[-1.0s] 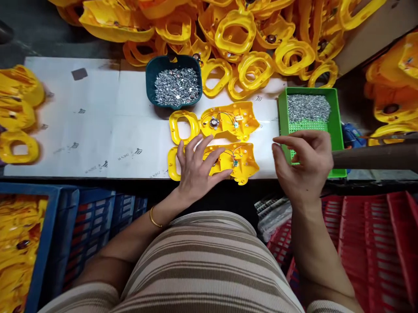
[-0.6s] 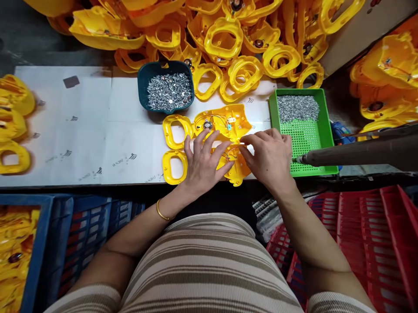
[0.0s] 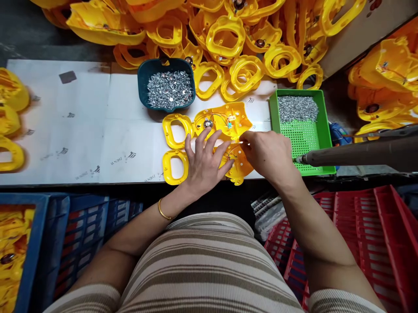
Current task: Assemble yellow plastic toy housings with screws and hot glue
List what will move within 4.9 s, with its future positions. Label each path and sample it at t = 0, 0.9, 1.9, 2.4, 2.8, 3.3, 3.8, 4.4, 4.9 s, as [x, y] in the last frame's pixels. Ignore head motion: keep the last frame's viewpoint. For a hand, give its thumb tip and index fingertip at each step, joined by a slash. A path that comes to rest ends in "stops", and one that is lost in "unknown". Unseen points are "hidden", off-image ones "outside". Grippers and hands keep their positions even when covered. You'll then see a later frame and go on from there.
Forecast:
yellow toy housing with loop handle: [214, 165] [213, 166] [207, 168] [201, 175] [197, 183] [193, 177] [189, 170] stops
yellow toy housing with loop handle: [210, 124] [210, 124] [210, 124] [210, 124] [210, 124] [210, 124] [212, 122] [221, 121] [221, 124]
left hand: [231, 159]/[229, 144] [241, 154]/[240, 156] [242, 163]/[237, 165] [238, 173]/[235, 176] [230, 183]/[227, 173] [231, 164]/[230, 155] [215, 159]/[212, 140] [212, 139]/[208, 138] [254, 121]/[253, 121]
right hand: [245, 142]/[245, 142] [252, 156]/[252, 153] [246, 170]/[240, 158] [240, 174]/[233, 169] [228, 182]/[224, 173] [226, 163]/[220, 159] [209, 108]/[208, 106] [236, 102]/[233, 101] [259, 118]/[257, 119]

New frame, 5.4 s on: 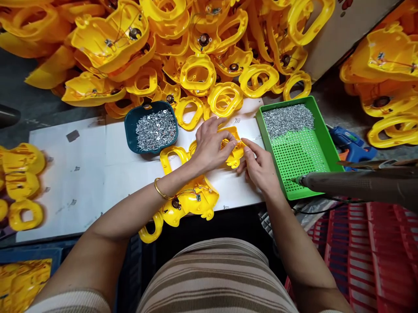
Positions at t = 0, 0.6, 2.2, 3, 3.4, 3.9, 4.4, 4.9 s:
yellow toy housing with loop handle: [182, 203] [182, 203] [173, 222] [172, 154] hidden outside hidden hidden
yellow toy housing with loop handle: [206, 151] [202, 153] [162, 219] [157, 148] hidden outside hidden hidden
left hand: [235, 142]/[232, 142] [232, 144]/[231, 146] [194, 212]/[195, 174] [145, 165]/[161, 159] unknown
right hand: [242, 146]/[239, 137] [238, 142]/[229, 144] [197, 193]/[193, 181] unknown

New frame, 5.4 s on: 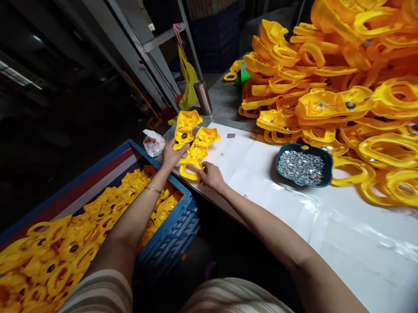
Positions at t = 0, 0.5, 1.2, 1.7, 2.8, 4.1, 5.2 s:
yellow toy housing with loop handle: [184, 135] [328, 248] [310, 240] [317, 241] stops
yellow toy housing with loop handle: [198, 152] [390, 286] [409, 307] [410, 304] outside [388, 289] [389, 291]
left hand: [191, 146]/[185, 141] [318, 274]/[304, 245] [362, 267]/[354, 242] [374, 265]/[367, 262] outside/[399, 301] [359, 282]/[364, 251] [378, 287]/[372, 262]
right hand: [197, 171]/[199, 168] outside/[361, 309] outside outside outside/[396, 304] [383, 297]/[372, 282] outside/[393, 291]

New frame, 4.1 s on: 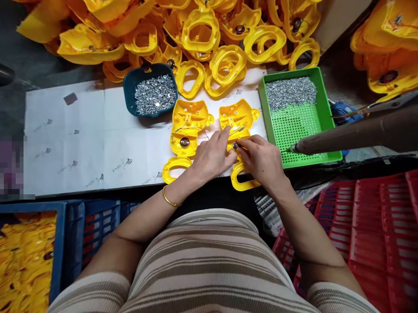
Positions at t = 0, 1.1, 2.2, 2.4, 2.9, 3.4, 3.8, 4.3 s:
yellow toy housing with loop handle: [240, 141] [241, 142] [240, 142] [240, 142] [241, 143] [241, 144] [241, 146] [238, 153]
left hand: [228, 149]/[228, 126] [227, 144]/[226, 130] [237, 168]/[235, 163] [238, 192]/[243, 177] [229, 183]/[232, 181] [232, 191]/[232, 184] [237, 138]/[232, 137] [218, 137]/[220, 136]
right hand: [238, 148]/[236, 143] [248, 148]/[245, 140] [250, 155]/[248, 152] [250, 153]/[246, 152] [242, 158]/[241, 156] [249, 173]/[237, 160] [250, 176]/[238, 162] [251, 143]/[248, 131]

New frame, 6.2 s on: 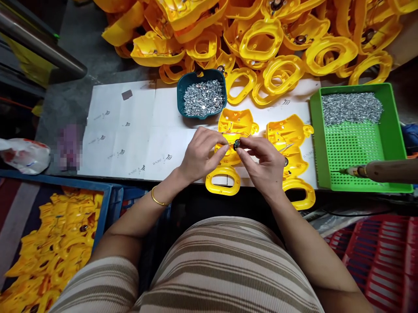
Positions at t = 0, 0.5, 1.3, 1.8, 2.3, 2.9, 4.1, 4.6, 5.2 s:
left hand: [228, 146]/[227, 144] [221, 152]/[217, 129] [223, 155]/[218, 125] [226, 153]/[221, 122] [222, 155]/[218, 123] [231, 161]/[213, 127] [222, 169]/[211, 138] [220, 149]/[227, 132] [221, 130]/[221, 130]
right hand: [237, 149]/[236, 140] [227, 150]/[229, 150] [231, 153]/[230, 152] [230, 152]/[230, 153] [271, 140]/[267, 133] [252, 149]/[254, 152] [234, 176]/[227, 166] [241, 176]/[228, 163] [234, 143]/[233, 141]

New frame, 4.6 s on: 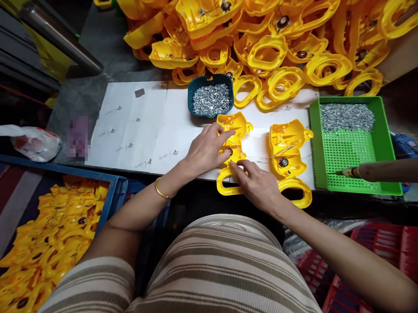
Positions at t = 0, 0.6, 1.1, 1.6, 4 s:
yellow toy housing with loop handle: [232, 151] [232, 153] [237, 162] [232, 163] [249, 171]
left hand: [225, 148]/[232, 132] [226, 131]/[226, 130] [233, 155]/[233, 143] [243, 145]/[245, 141] [254, 152]/[254, 151]
right hand: [243, 174]/[232, 162] [239, 142]/[237, 142] [241, 137]/[243, 144] [247, 143]/[246, 147] unknown

